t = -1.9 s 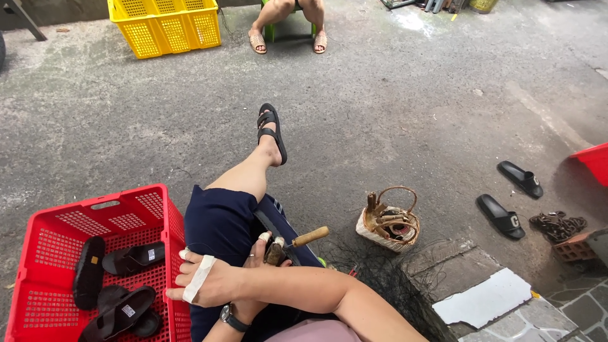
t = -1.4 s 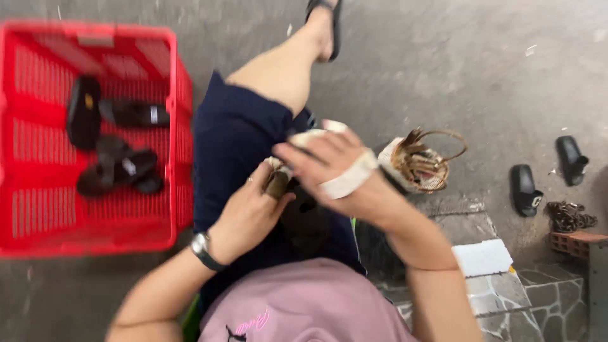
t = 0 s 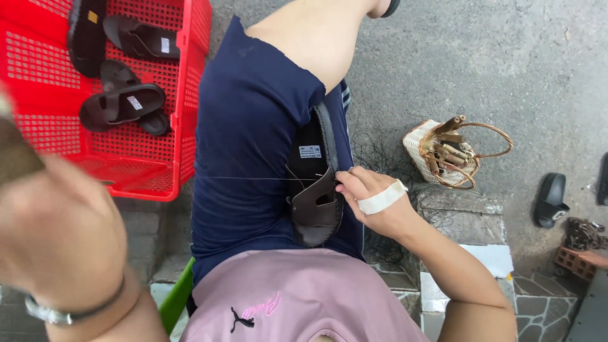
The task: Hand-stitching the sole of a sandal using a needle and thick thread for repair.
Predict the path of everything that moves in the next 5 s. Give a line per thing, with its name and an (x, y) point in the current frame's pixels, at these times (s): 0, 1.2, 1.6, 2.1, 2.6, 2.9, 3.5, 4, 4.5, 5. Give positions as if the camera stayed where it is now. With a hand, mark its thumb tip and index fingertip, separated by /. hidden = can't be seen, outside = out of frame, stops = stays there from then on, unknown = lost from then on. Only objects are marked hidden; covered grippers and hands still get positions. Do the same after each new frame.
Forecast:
wooden-handled stitching awl: hidden hidden hidden hidden (375, 200) (363, 189) (546, 128) (362, 183) (355, 193) hidden
thick dark thread: (242, 178) hidden hidden hidden hidden hidden (239, 159) (233, 167) (227, 175) (221, 185)
left hand: (71, 162)/(61, 126) (314, 186)/(313, 176) (306, 177)/(306, 156) (315, 183)/(316, 165) (294, 179)/(292, 189) (300, 180)/(293, 191) (120, 136)/(111, 110) (312, 172)/(314, 174) (330, 184)/(302, 178) (329, 200)/(315, 179)
right hand: (340, 185)/(339, 176) (335, 187)/(332, 178) (336, 187)/(334, 175) (365, 186)/(347, 172) (351, 201)/(348, 201) (345, 188)/(342, 183) (530, 141)/(535, 132) (346, 191)/(338, 168) (341, 180)/(335, 164) (361, 180)/(340, 172)

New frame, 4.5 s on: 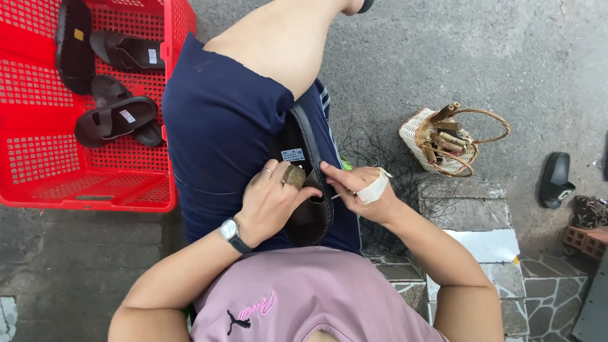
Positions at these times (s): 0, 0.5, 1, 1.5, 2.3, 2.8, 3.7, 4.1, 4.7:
thick dark thread: (217, 186) (210, 196) (220, 194) (210, 195) hidden hidden hidden (201, 93) (260, 55)
left hand: (318, 187)/(291, 183) (318, 203)/(303, 184) (316, 203)/(312, 190) (300, 179)/(290, 177) (306, 181)/(307, 164) (287, 185)/(285, 189) (260, 183)/(255, 185) (281, 197)/(295, 168) (315, 189)/(288, 188)
right hand: (330, 182)/(322, 166) (349, 181)/(328, 174) (351, 186)/(326, 174) (332, 186)/(326, 177) (354, 187)/(332, 167) (341, 214)/(343, 218) (393, 184)/(389, 171) (434, 166)/(422, 139) (332, 178)/(319, 165)

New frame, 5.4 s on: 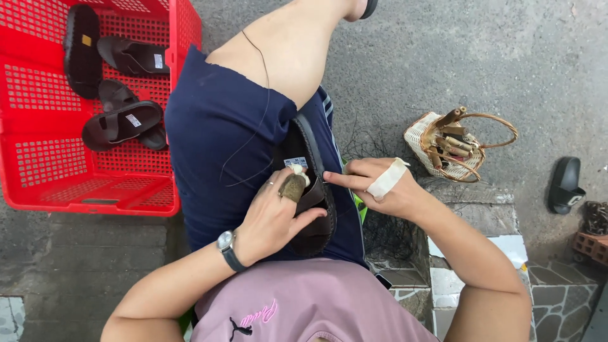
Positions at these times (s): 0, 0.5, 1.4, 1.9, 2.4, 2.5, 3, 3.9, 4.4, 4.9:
dark brown slide sandal: (309, 186) (306, 183) (306, 184) (305, 178) (296, 162) (295, 162) (301, 149) (295, 125) (290, 116) (290, 116)
wooden-handled stitching awl: hidden hidden hidden hidden hidden hidden hidden (343, 159) (410, 177) hidden
thick dark thread: (266, 105) (262, 64) (258, 65) hidden hidden hidden (337, 142) (294, 123) (269, 112) (306, 111)
left hand: (322, 208)/(306, 182) (326, 197)/(311, 186) (313, 187)/(303, 186) (309, 186)/(311, 161) (292, 167)/(288, 149) (295, 167)/(295, 162) (299, 156)/(297, 139) (253, 127)/(246, 142) (225, 142)/(233, 136) (259, 107)/(256, 92)
right hand: (349, 179)/(329, 177) (338, 187)/(322, 180) (333, 186)/(324, 177) (350, 183)/(319, 168) (325, 171)/(308, 157) (324, 169)/(307, 152) (392, 148)/(363, 132) (328, 160)/(326, 146) (387, 173)/(386, 174) (402, 115)/(397, 96)

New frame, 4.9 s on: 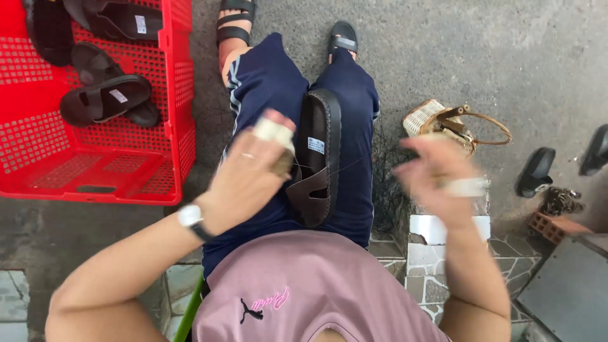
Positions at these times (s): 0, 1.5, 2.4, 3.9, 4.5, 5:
thick dark thread: (337, 168) (267, 142) hidden hidden hidden (283, 153)
left hand: (285, 152)/(282, 134) (318, 203)/(310, 199) (303, 176)/(311, 154) (316, 177)/(316, 167) (289, 161)/(289, 163) (161, 104)/(182, 77)
right hand: (423, 161)/(422, 143) (334, 185)/(327, 175) (425, 184)/(405, 159) (341, 186)/(335, 173) (348, 193)/(343, 190) (566, 190)/(560, 182)

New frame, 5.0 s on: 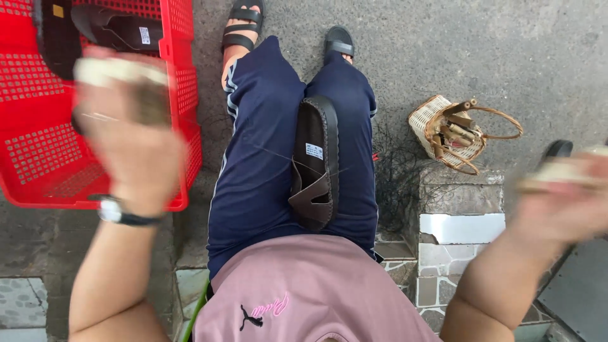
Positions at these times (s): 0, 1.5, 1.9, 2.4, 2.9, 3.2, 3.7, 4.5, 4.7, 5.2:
wooden-handled stitching awl: hidden hidden hidden hidden (365, 178) (373, 190) (387, 210) (354, 187) (345, 183) (376, 178)
thick dark thread: (280, 157) (247, 133) hidden hidden hidden (349, 171) (345, 196) (310, 162) (296, 149) (260, 148)
left hand: (157, 112)/(176, 85) (330, 194)/(323, 155) (338, 189)/(323, 152) (301, 189)/(306, 180) (313, 173)/(305, 172) (302, 173)/(295, 179) (289, 174)/(290, 170) (307, 189)/(310, 204) (309, 123)/(312, 134) (211, 127)/(211, 123)
right hand: (580, 187)/(574, 179) (360, 183)/(338, 171) (346, 176)/(333, 166) (337, 178)/(329, 171) (360, 183)/(342, 170) (367, 201)/(341, 192) (364, 210)/(359, 208) (345, 168)/(333, 156) (339, 168)/(323, 156) (365, 186)/(350, 177)

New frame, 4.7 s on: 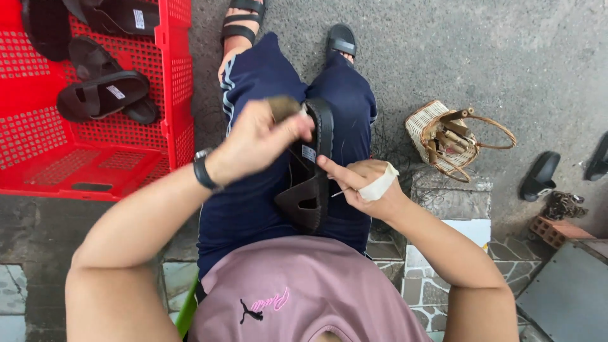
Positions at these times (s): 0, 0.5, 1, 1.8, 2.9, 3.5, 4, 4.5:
wooden-handled stitching awl: (343, 191) (375, 189) (353, 182) (325, 172) (364, 190) (377, 203) (359, 193) (341, 183)
thick dark thread: (296, 157) (259, 153) (248, 148) (241, 147) hidden hidden (346, 172) (292, 151)
left hand: (312, 131)/(314, 142) (209, 130)/(209, 125) (321, 203)/(312, 165) (311, 185)/(298, 175) (317, 179)/(307, 155) (304, 178)/(284, 171) (279, 160)/(286, 138) (306, 110)/(309, 122)
right hand: (337, 175)/(323, 164) (364, 195)/(349, 187) (358, 189)/(335, 175) (343, 186)/(336, 174) (340, 190)/(338, 184) (353, 209)/(356, 208) (443, 152)/(441, 138) (340, 165)/(319, 155)

